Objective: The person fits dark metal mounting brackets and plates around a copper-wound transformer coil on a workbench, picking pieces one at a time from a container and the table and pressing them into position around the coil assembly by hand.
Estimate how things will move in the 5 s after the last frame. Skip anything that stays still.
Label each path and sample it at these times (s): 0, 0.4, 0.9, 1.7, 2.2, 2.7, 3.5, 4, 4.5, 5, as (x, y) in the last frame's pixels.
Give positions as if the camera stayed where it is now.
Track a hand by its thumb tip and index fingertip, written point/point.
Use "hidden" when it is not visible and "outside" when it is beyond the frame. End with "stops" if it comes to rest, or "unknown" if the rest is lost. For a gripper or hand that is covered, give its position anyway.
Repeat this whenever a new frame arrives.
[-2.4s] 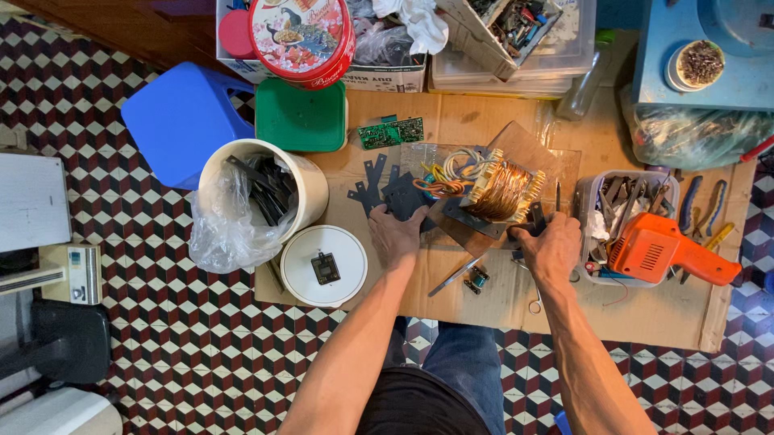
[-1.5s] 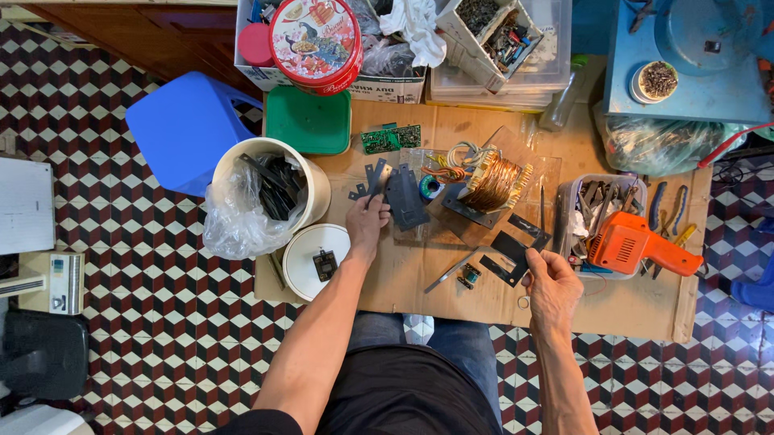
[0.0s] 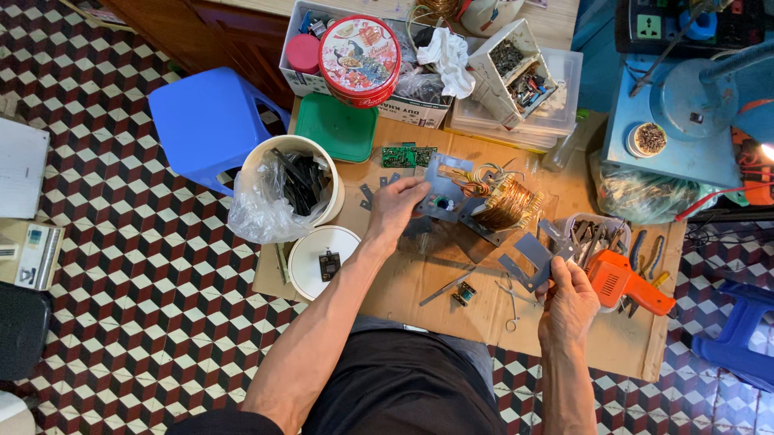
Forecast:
dark E-shaped metal plate: (536, 256) (535, 253) (530, 237) (528, 236) (510, 230) hidden hidden hidden hidden hidden
dark E-shaped metal plate: (445, 188) (468, 192) (468, 210) (471, 213) (477, 210) hidden hidden hidden hidden hidden
dark E-shaped metal plate: (415, 204) (415, 204) (415, 204) (415, 204) (415, 204) (409, 205) (398, 229) (450, 288) (428, 291) (434, 309)
left hand: (425, 187)/(428, 184) (449, 184)/(451, 178) (474, 203)/(471, 195) (470, 204)/(473, 195) (459, 211)/(468, 199) (403, 220)/(392, 216) (390, 222)/(388, 225) (436, 282)/(433, 285) (311, 185)/(305, 181) (291, 173)/(289, 184)
right hand: (561, 261)/(555, 263) (559, 257)/(552, 260) (555, 234)/(546, 237) (548, 231)/(540, 236) (515, 224)/(514, 216) (523, 257)/(532, 246) (456, 296)/(451, 289) (471, 293)/(461, 291) (450, 286)/(440, 288) (456, 310)/(447, 312)

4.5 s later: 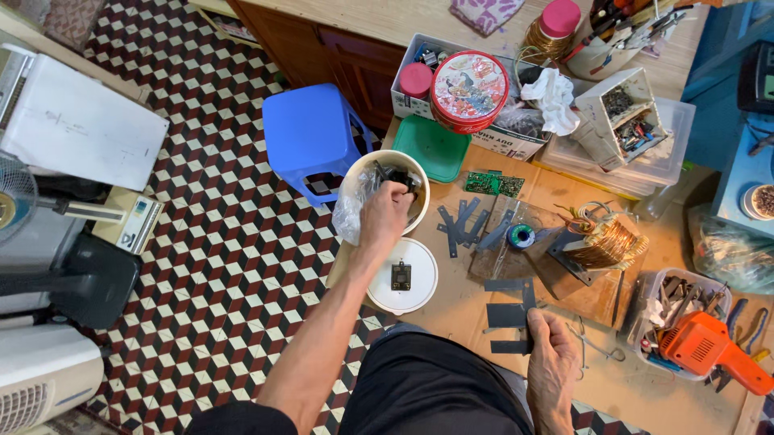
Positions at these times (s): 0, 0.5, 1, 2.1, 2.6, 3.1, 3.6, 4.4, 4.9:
dark E-shaped metal plate: (512, 315) (512, 334) (513, 316) (515, 326) (539, 354) (558, 347) (593, 340) (636, 281) (632, 281)
dark E-shaped metal plate: hidden hidden hidden (441, 193) (484, 246) (495, 241) (546, 221) (558, 222) (551, 222)
left hand: (410, 196)/(404, 192) (392, 183)/(386, 193) (410, 184)/(402, 180) (411, 186)/(410, 182) (469, 232)/(468, 226) (485, 237)/(477, 214) (550, 193)/(553, 193) (560, 202)/(565, 188) (551, 216)/(554, 191)
right hand: (537, 314)/(524, 315) (536, 340)/(525, 340) (538, 320)/(525, 320) (539, 335)/(524, 340) (559, 368)/(545, 369) (579, 361)/(566, 359) (618, 355)/(605, 353) (648, 294)/(640, 289) (647, 295)/(637, 291)

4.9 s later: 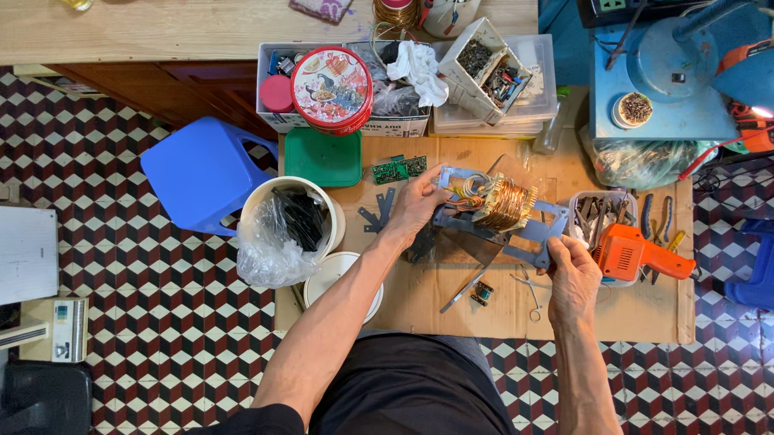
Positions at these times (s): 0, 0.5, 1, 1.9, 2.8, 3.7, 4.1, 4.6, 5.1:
dark E-shaped metal plate: (537, 233) (534, 232) (539, 229) (528, 224) (509, 228) hidden hidden hidden hidden
dark E-shaped metal plate: (453, 198) (457, 198) (467, 208) (466, 213) (464, 215) hidden hidden hidden hidden
left hand: (450, 194)/(447, 166) (451, 197)/(453, 175) (469, 202)/(472, 184) (468, 217)/(465, 204) (453, 220)/(453, 222) (300, 215)/(296, 206) (317, 207)/(301, 202) (320, 208)/(308, 200) (292, 221)/(284, 213)
right hand: (555, 239)/(546, 237) (554, 242)/(545, 237) (556, 241)/(548, 237) (541, 233)/(532, 228) (511, 231)/(518, 215) (520, 271)/(528, 258) (508, 280)/(523, 266) (495, 288)/(507, 272) (491, 287)/(503, 272)

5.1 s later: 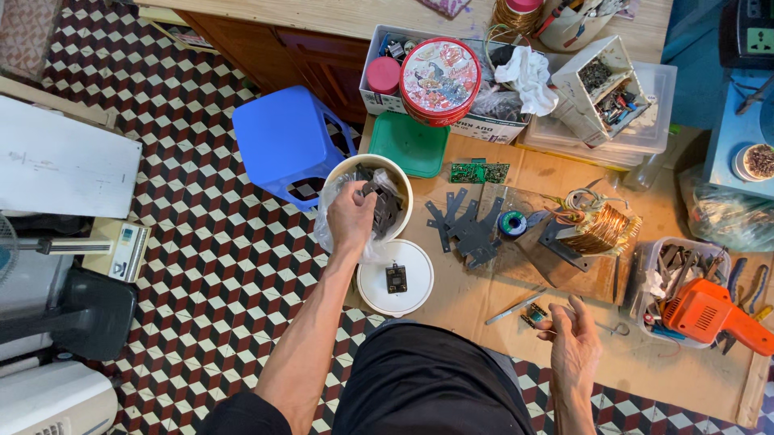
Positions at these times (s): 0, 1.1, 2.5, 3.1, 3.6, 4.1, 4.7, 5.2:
dark E-shaped metal plate: hidden hidden (552, 294) (522, 321) (520, 282) (534, 208) (547, 209) (550, 223)
dark E-shaped metal plate: hidden hidden hidden (639, 337) (613, 334) (623, 325) (628, 274) (625, 256)
bunch of dark E-shaped plates: (380, 205) (437, 250) (639, 290) (594, 280) stops
left hand: (374, 197)/(367, 188) (422, 235)/(430, 225) (547, 290)/(540, 292) (516, 289)/(520, 296) (496, 285)/(499, 250) (524, 184)/(526, 183) (540, 189)/(539, 188) (556, 206)/(553, 203)
right hand: (559, 308)/(571, 298) (507, 241)/(477, 228) (642, 296)/(634, 291) (651, 345)/(655, 336) (634, 349)/(634, 337) (641, 346)/(643, 336) (646, 295)/(652, 283) (636, 278)/(641, 266)

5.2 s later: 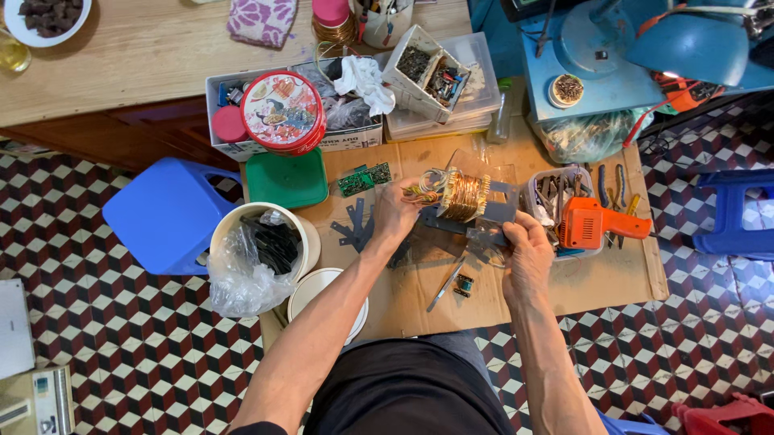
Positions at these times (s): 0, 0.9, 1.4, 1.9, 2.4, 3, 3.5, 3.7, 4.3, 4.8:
dark E-shaped metal plate: (496, 210) (477, 220) hidden hidden hidden hidden hidden hidden hidden hidden
bunch of dark E-shaped plates: (487, 245) (487, 245) (490, 229) (498, 254) (474, 294) (485, 286) (513, 286) (512, 279) (508, 224) (501, 217)
dark E-shaped metal plate: hidden hidden hidden hidden hidden (453, 301) (387, 237) (408, 208) (423, 197) (428, 198)
left hand: (427, 189)/(425, 186) (425, 208)/(427, 205) (386, 226)/(380, 210) (424, 274)/(422, 271) (457, 287)/(466, 290) (439, 302)/(443, 283) (372, 241)/(376, 230) (389, 208)/(394, 200) (406, 195)/(408, 190) (419, 201)/(421, 189)
right hand: (510, 226)/(511, 213) (481, 220)/(482, 204) (491, 228)/(518, 239) (493, 250)/(494, 250) (483, 300)/(479, 288) (502, 293)/(497, 285) (535, 287)/(523, 293) (535, 278)/(523, 282) (523, 231)/(516, 229) (514, 224)/(507, 218)

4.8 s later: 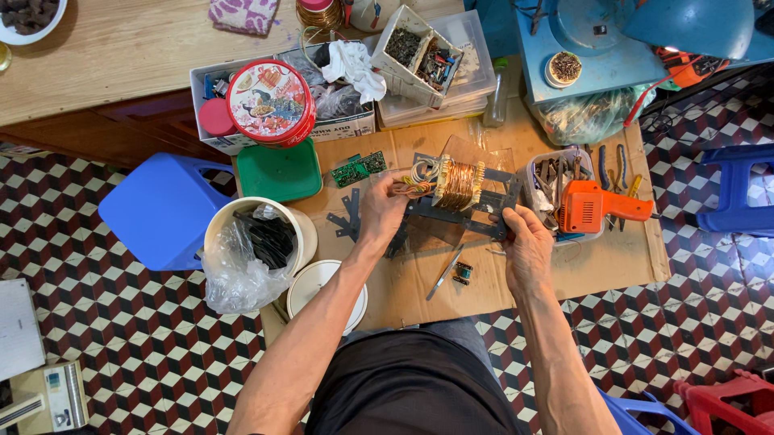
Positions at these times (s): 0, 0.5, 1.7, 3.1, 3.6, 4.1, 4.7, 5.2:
dark E-shaped metal plate: (422, 187) (429, 203) hidden hidden hidden hidden hidden hidden
stack of dark metal plates: hidden hidden hidden hidden (279, 245) (218, 252) (356, 275) (347, 250)
left hand: (413, 190)/(414, 178) (425, 201)/(424, 186) (295, 224)/(299, 217) (279, 249)/(275, 260) (271, 258)/(266, 258) (210, 266)/(209, 270) (338, 289)/(352, 285) (332, 254)/(338, 267)
right hand: (510, 211)/(503, 205) (497, 205)/(494, 193) (488, 230)/(498, 212) (456, 268)/(466, 253) (443, 275)/(446, 263) (433, 279)/(429, 272) (387, 267)/(384, 251) (378, 249)/(380, 233)

